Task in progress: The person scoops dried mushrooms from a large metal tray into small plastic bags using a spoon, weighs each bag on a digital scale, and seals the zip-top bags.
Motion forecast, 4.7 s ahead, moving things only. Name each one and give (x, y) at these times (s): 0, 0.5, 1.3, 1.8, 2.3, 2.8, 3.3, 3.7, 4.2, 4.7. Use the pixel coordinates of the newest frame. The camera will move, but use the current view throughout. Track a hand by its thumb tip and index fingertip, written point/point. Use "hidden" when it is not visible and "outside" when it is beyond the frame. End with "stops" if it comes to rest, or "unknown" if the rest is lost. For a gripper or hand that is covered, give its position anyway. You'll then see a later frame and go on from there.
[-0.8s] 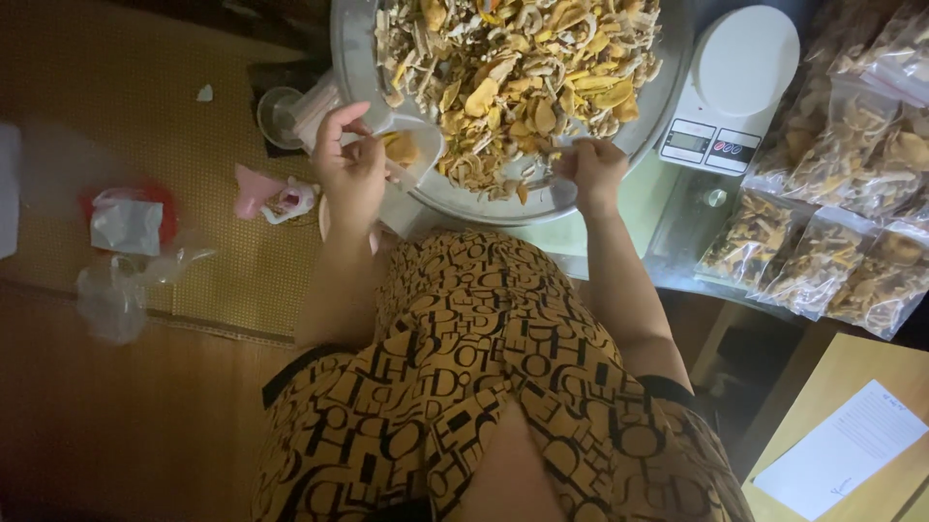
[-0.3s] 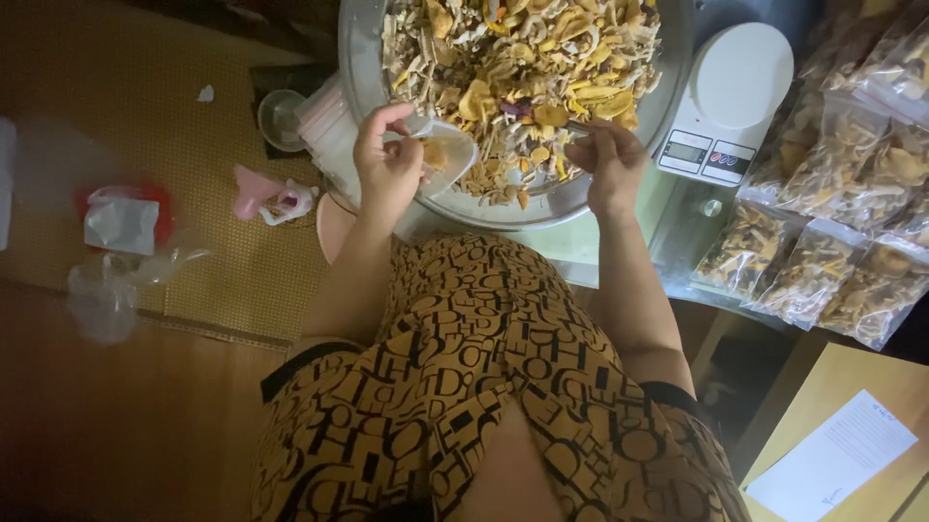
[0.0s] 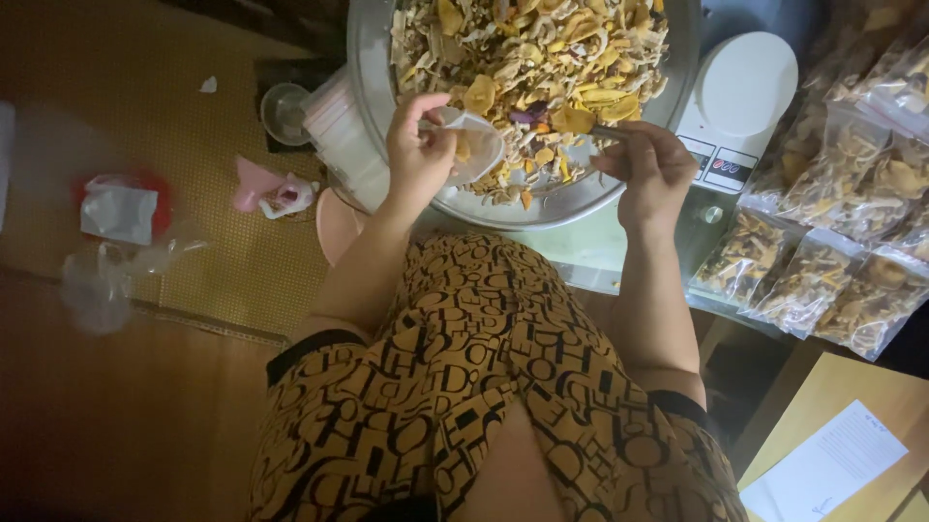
small clear zip-top bag: (469, 148) (462, 144) (420, 146) (452, 151) (480, 143) (471, 144) (463, 136) (462, 147) (477, 143) (463, 140)
metal spoon: (592, 129) (533, 145) (527, 153) (562, 129) (562, 130) (580, 136) (552, 163) (570, 141) (567, 127) (568, 139)
left hand: (449, 134)/(447, 99) (439, 128)/(431, 96) (389, 139)/(379, 105) (425, 141)/(420, 106) (461, 131)/(453, 96) (441, 136)/(430, 97) (441, 129)/(429, 94) (438, 135)/(433, 102) (455, 137)/(449, 100) (441, 130)/(432, 100)
right hand: (637, 136)/(626, 125) (569, 184)/(565, 181) (558, 158)/(552, 152) (602, 136)/(597, 126) (613, 139)/(607, 124) (637, 165)/(630, 151) (603, 161)/(596, 165) (605, 149)/(600, 141) (638, 142)/(632, 129) (624, 166)/(617, 154)

